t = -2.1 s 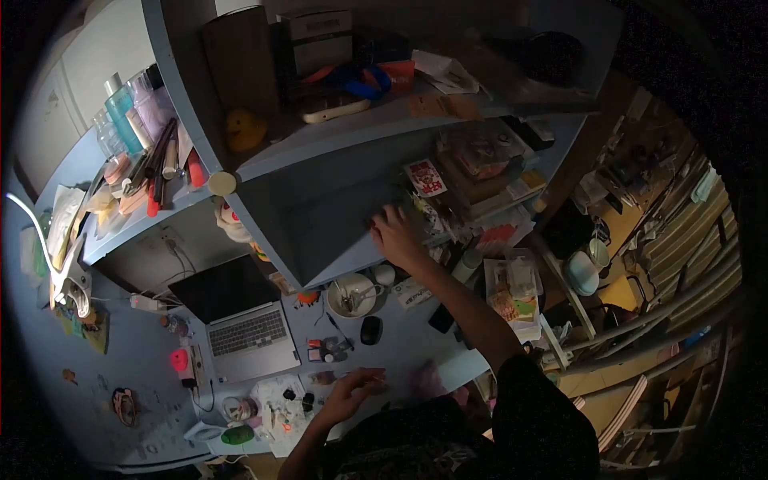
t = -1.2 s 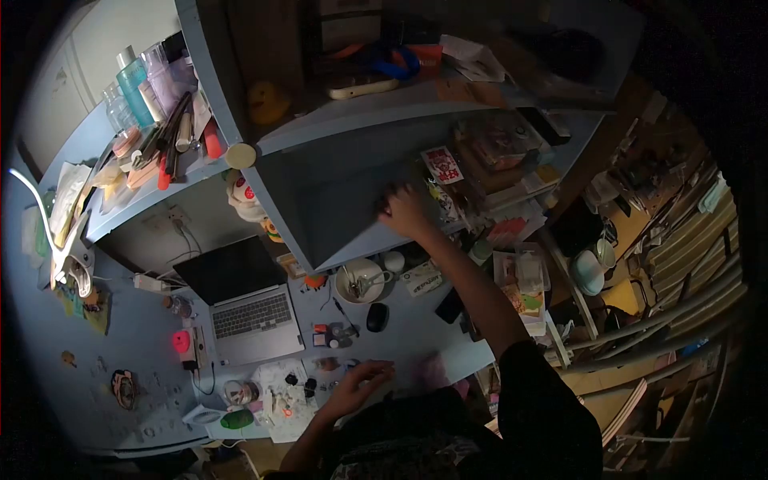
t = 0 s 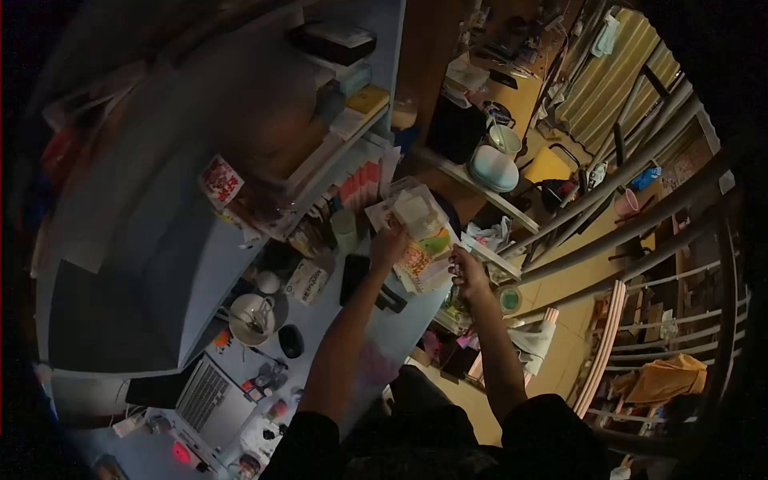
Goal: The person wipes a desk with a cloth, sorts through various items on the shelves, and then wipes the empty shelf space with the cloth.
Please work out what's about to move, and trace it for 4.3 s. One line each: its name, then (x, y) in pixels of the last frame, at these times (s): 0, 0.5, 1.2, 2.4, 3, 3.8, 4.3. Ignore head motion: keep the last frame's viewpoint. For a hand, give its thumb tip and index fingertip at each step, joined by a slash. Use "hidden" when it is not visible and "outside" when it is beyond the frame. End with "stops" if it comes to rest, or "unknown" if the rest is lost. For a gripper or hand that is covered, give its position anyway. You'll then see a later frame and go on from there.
bunch of plastic packets with red-and-white label: (226, 194) (226, 194) (226, 194) (226, 194) (221, 192) (212, 195) (191, 209)
small clear bottle: (456, 270) hidden hidden (311, 271) (328, 399) stops
left hand: (409, 227)/(398, 237) (394, 229)/(393, 234) (391, 231)/(392, 237) (266, 289)/(283, 296) (223, 189)/(226, 191) (226, 198)/(228, 201) (210, 199)/(218, 195)
right hand: (456, 244)/(454, 254) (454, 212)/(453, 223) (426, 188)/(425, 192) (265, 221)/(263, 190) (256, 218)/(248, 191) (245, 206)/(247, 178) (229, 240)/(226, 206)

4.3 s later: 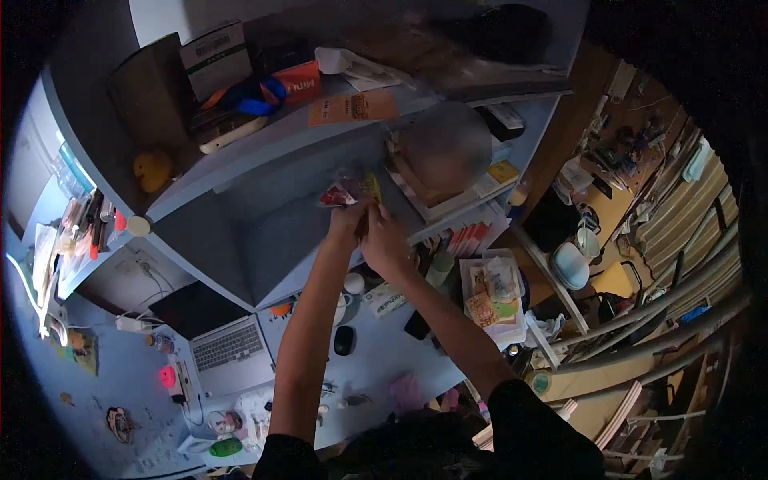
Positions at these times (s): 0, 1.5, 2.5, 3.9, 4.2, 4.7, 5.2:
purple cleaning cloth: (406, 392) (406, 392) (426, 369) stops
bunch of plastic packets with red-and-white label: (349, 192) (250, 451) (382, 367) (374, 377) stops
clear zip bag with tan contents: hidden hidden hidden hidden hidden (337, 194) (292, 347)
left hand: (363, 193)/(368, 193) (259, 446)/(251, 440) (392, 373)/(360, 362) (388, 142)/(384, 132) (375, 140)/(376, 140) (323, 238)/(325, 239) (298, 368)/(281, 349)
right hand: (368, 231)/(377, 204) (345, 436)/(336, 421) (426, 380)/(426, 367) (451, 163)/(464, 178) (454, 161)/(463, 165) (420, 209)/(428, 173) (324, 343)/(319, 343)

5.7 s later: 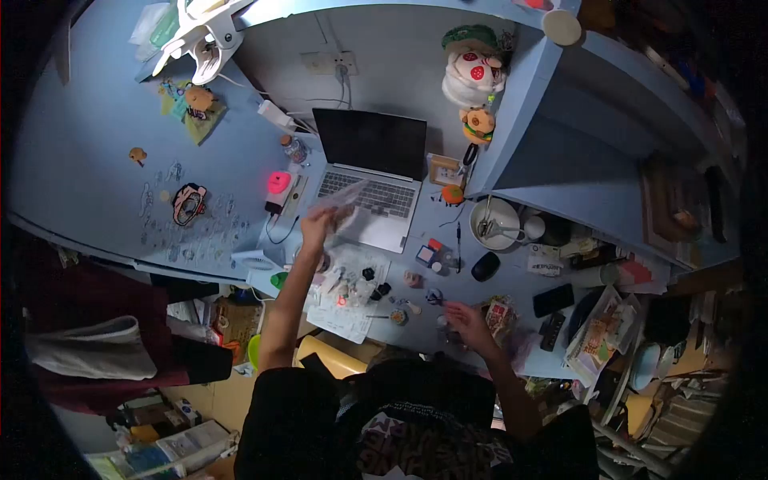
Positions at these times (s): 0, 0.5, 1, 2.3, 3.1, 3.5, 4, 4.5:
clear zip bag with tan contents: (338, 206) (344, 194) (342, 183) stops
stack of flat boxes and purple-labelled candy tub: (672, 206) (672, 206) (672, 206) (672, 206) (670, 213) (668, 214) (658, 215) (648, 224)
left hand: (331, 212)/(333, 210) (329, 186)/(337, 187) (338, 193)/(326, 176) (569, 331)/(584, 313) (645, 249)/(655, 236) (643, 248)/(650, 237) (623, 255)/(633, 248) (607, 272)/(599, 245)
right hand: (447, 317)/(445, 305) (490, 352)/(490, 347) (554, 360)/(556, 352) (604, 330)/(614, 321) (663, 254)/(652, 255) (661, 257)/(650, 255) (657, 270)/(645, 262) (651, 280)/(635, 272)

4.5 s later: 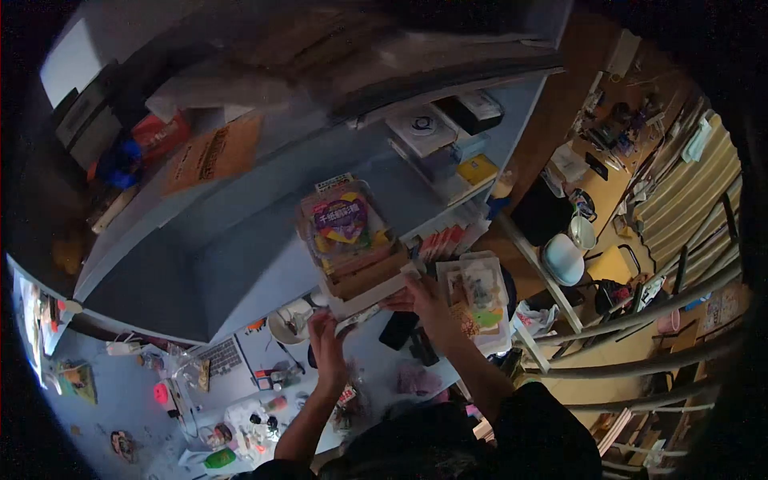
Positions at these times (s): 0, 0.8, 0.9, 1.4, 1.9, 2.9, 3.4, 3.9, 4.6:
stack of flat boxes and purple-labelled candy tub: (350, 238) (350, 274) (348, 287) (297, 398) (268, 475) (291, 473) (279, 464) (276, 455) (274, 456)
left hand: (338, 325)/(316, 307) (322, 330)/(336, 317) (320, 349)/(332, 330) (292, 451)/(293, 434) outside outside/(317, 477) (306, 477)/(306, 469) (304, 469)/(309, 464) outside
right hand: (409, 274)/(393, 278) (416, 300)/(408, 281) (421, 314)/(413, 293) (377, 401)/(370, 380) (312, 467)/(301, 454) (319, 461)/(312, 453) (308, 456)/(304, 448) (309, 452)/(302, 441) (397, 397)/(400, 381)

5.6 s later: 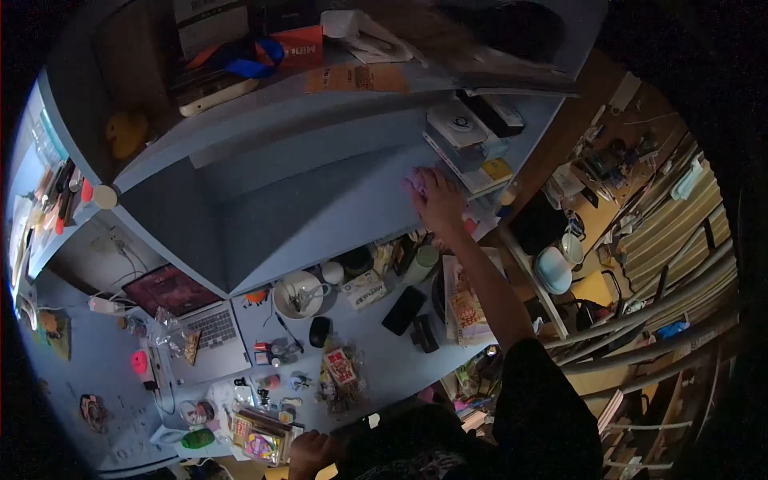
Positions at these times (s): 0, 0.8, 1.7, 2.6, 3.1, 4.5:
purple cleaning cloth: (421, 184) (391, 170) (421, 165) (437, 186) (428, 170) (271, 233)
left hand: (347, 443)/(330, 445) (358, 426)/(354, 419) (348, 418)/(339, 413) (359, 428)/(352, 422) (361, 423)/(354, 417) (333, 454)/(319, 460)
right hand: (414, 194)/(425, 173) (389, 185)/(392, 167) (414, 173)/(431, 156) (435, 196)/(450, 187) (409, 172)/(425, 157) (256, 243)/(257, 230)

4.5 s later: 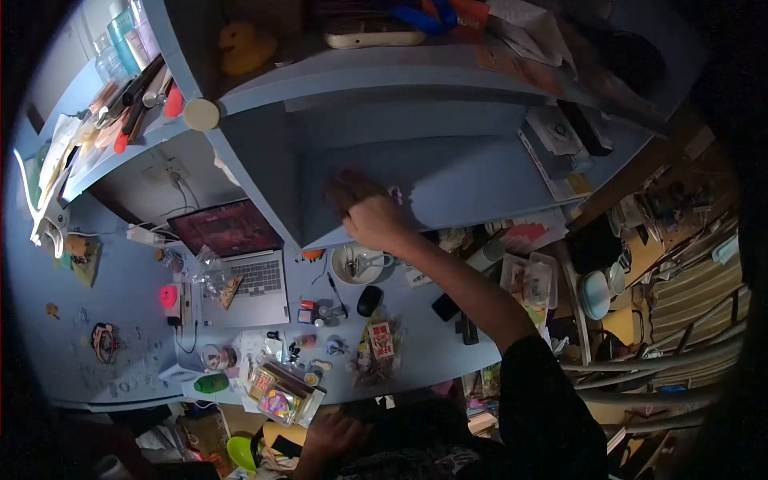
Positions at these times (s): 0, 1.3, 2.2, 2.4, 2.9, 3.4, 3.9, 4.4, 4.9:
purple cleaning cloth: (360, 194) (340, 210) (414, 205) (443, 195) (378, 247) (413, 319) (416, 333) (472, 180) (363, 211)
left hand: (366, 430)/(350, 434) (342, 439)/(329, 445) (330, 426)/(315, 434) (329, 425)/(315, 434) (339, 426)/(330, 432) (362, 331)/(371, 312) (384, 352)/(380, 328) (367, 405)/(371, 390) (334, 411)/(342, 402)
right hand: (346, 202)/(349, 188) (337, 219)/(331, 206) (422, 221)/(411, 199) (434, 211)/(439, 190) (400, 235)/(376, 228) (450, 292)/(409, 285) (432, 331)/(434, 295) (440, 179)/(452, 154) (358, 223)/(355, 211)

